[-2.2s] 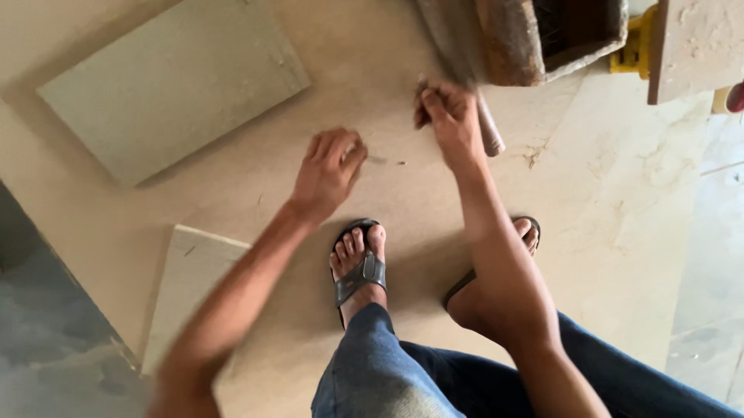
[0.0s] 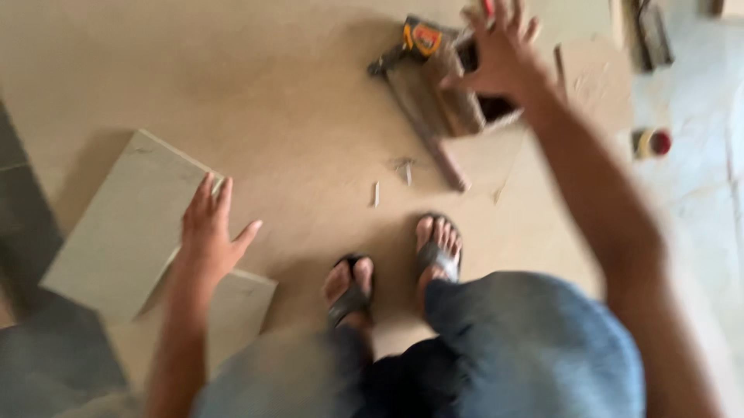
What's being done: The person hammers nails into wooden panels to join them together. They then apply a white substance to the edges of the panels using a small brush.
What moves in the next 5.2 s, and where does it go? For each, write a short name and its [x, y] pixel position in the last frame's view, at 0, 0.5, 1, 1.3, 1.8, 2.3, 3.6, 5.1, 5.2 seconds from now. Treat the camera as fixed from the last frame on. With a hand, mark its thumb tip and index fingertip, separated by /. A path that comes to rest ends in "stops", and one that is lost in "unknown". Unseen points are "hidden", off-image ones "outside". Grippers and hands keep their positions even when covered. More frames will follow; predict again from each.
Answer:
ball-peen hammer with wooden handle: [413, 120] [413, 120] [413, 120] [413, 120] [413, 120] [413, 120] [413, 120] [446, 8] outside
grey-green wooden panel: [130, 226] [94, 242] stops
open wooden nail box: [477, 87] [524, 150] [596, 161] stops
yellow and black tape measure: [423, 38] [423, 38] [423, 38] [423, 38] [423, 38] [497, 28] [516, 80] stops
left hand: [256, 223]/[223, 177] [280, 152]/[260, 119] unknown
right hand: [446, 86]/[466, 5] [476, 123]/[509, 58] [508, 38]/[508, 2] [513, 108]/[511, 76] [388, 18]/outside [435, 32]/outside [546, 66]/[545, 65] outside outside

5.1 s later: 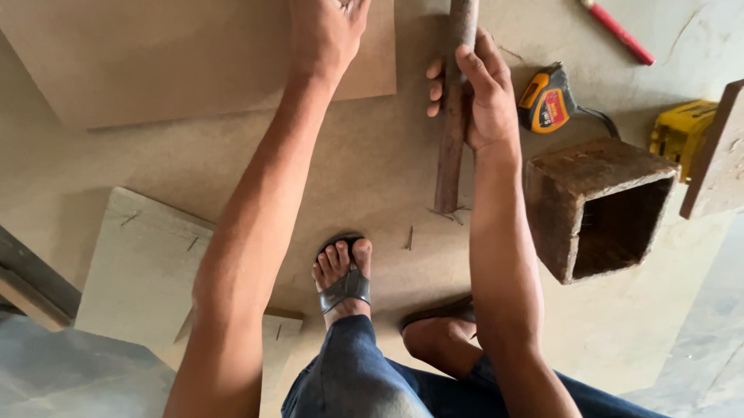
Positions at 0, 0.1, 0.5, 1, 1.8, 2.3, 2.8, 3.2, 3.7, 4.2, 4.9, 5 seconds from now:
ball-peen hammer with wooden handle: [458, 75] [454, 65] [460, 14] [459, 20] [453, 24] [451, 21] [451, 25] [451, 24] [451, 26] [451, 23] [452, 17] [453, 18]
right hand: [462, 43]/[451, 19] [458, 25]/outside [446, 43]/[429, 49] [445, 47]/[426, 51] [443, 48]/[424, 52] [441, 48]/[423, 52] [442, 48]/[423, 51] [442, 48]/[425, 51] [441, 47]/[423, 51] [442, 48]/[423, 50] [443, 47]/[424, 50] [445, 45]/[429, 48]

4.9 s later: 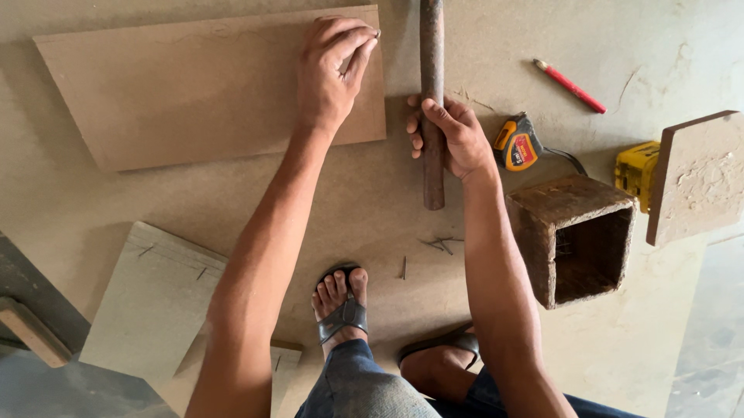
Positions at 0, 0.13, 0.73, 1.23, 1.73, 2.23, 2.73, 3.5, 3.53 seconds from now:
ball-peen hammer with wooden handle: [432, 79] [433, 80] [465, 96] [465, 97] [464, 103] [441, 98] [430, 102] [467, 113] [462, 117]
small steel nail: [377, 35] [376, 35] [378, 40] [380, 41] [382, 44] stops
left hand: [375, 34]/[375, 29] [375, 36]/[375, 30] [375, 42]/[373, 37] [377, 45]/[375, 40] stops
right hand: [429, 100]/[413, 102] [430, 99]/[417, 101] [469, 163]/[491, 137] [460, 164]/[483, 139] [456, 167]/[478, 146] [446, 157]/[468, 139] [441, 159]/[463, 145] [454, 177]/[478, 153] [450, 173]/[474, 149]

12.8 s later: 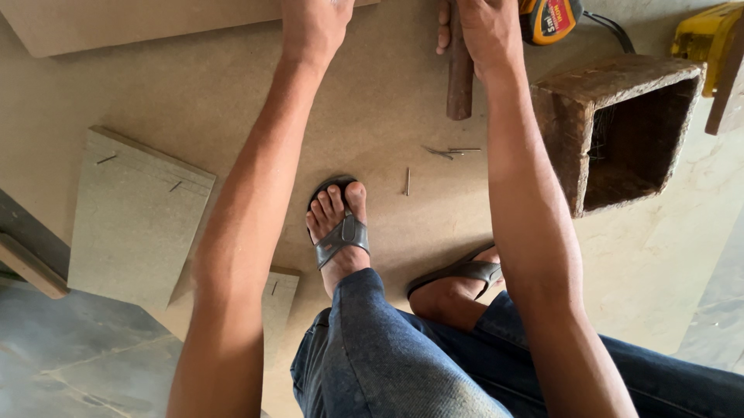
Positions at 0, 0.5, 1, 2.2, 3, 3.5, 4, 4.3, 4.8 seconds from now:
ball-peen hammer with wooden handle: [460, 64] [459, 64] [471, 10] outside outside outside outside [517, 28] [503, 35]
right hand: outside outside outside [457, 69]/[486, 40] [468, 81]/[497, 44] [464, 66]/[494, 35] [453, 68]/[479, 46] [469, 83]/[509, 50] [460, 88]/[489, 62]

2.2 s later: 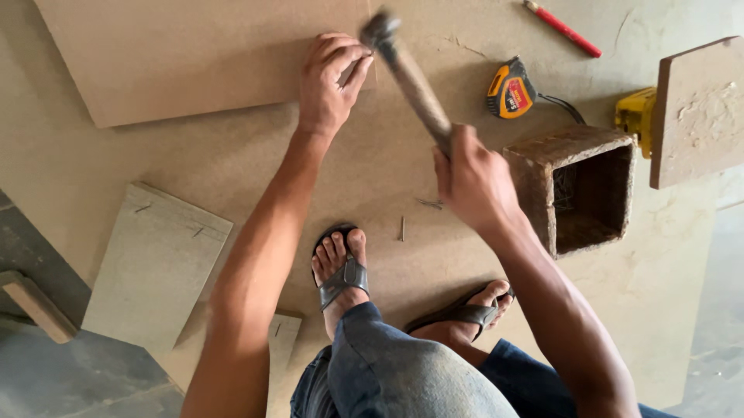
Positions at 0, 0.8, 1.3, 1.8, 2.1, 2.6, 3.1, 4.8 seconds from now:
ball-peen hammer with wooden handle: [418, 95] [443, 99] [429, 93] [419, 93] [482, 121] [473, 125] [437, 101] [423, 72]
right hand: [440, 147]/[461, 127] [448, 158]/[469, 131] [444, 147]/[466, 125] [437, 146]/[457, 130] [449, 160]/[478, 136] [443, 162]/[464, 144] [433, 153]/[453, 141] [356, 100]/[372, 42]

